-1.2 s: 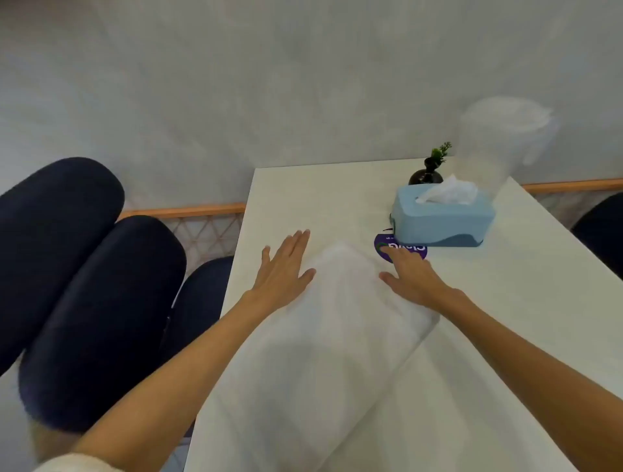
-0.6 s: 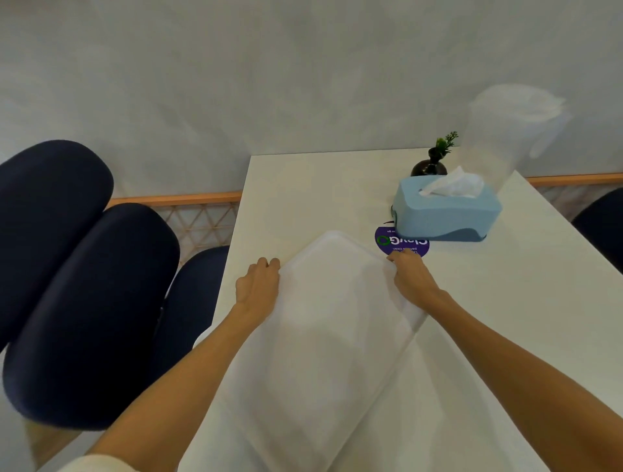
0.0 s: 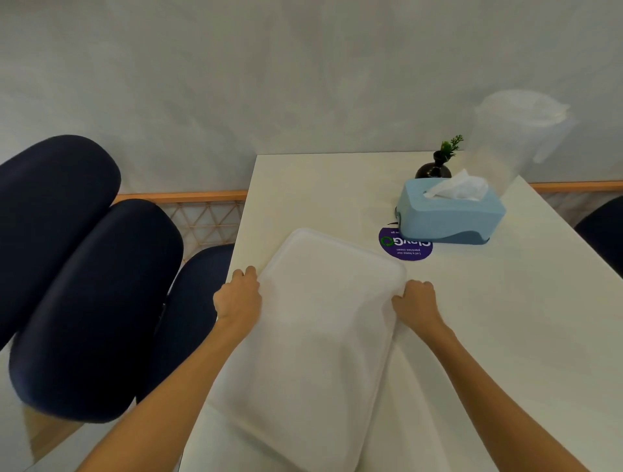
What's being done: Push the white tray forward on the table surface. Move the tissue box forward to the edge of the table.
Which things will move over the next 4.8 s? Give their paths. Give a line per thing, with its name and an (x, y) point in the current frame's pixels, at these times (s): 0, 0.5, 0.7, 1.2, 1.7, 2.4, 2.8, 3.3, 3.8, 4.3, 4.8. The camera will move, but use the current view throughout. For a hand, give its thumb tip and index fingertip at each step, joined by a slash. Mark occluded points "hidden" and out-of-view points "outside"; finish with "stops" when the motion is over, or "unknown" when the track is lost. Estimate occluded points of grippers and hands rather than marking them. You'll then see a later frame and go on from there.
white plastic tray: (314, 328) (310, 305) (305, 294) (303, 284) (304, 284) (300, 277) stops
light blue tissue box: (450, 211) (450, 211) (450, 211) (450, 211) (450, 211) (450, 211) (453, 209) (451, 205) (383, 177) (300, 165) (288, 158)
left hand: (253, 282)/(248, 276) (238, 279)/(235, 282) (235, 271)/(235, 276) (237, 262)/(236, 266) (238, 265)/(237, 265) (393, 208)/(382, 204) (421, 194)/(404, 214) (424, 191)/(415, 211) (348, 166)/(345, 178) (269, 152)/(271, 163) (258, 145)/(263, 162)
right hand: (401, 296)/(401, 305) (374, 269)/(373, 272) (368, 257)/(366, 259) (366, 247)/(366, 245) (366, 246)/(367, 240) (511, 179)/(499, 172) (500, 194)/(487, 206) (497, 194)/(486, 201) (425, 164)/(419, 170) (329, 151)/(331, 160) (312, 143)/(317, 153)

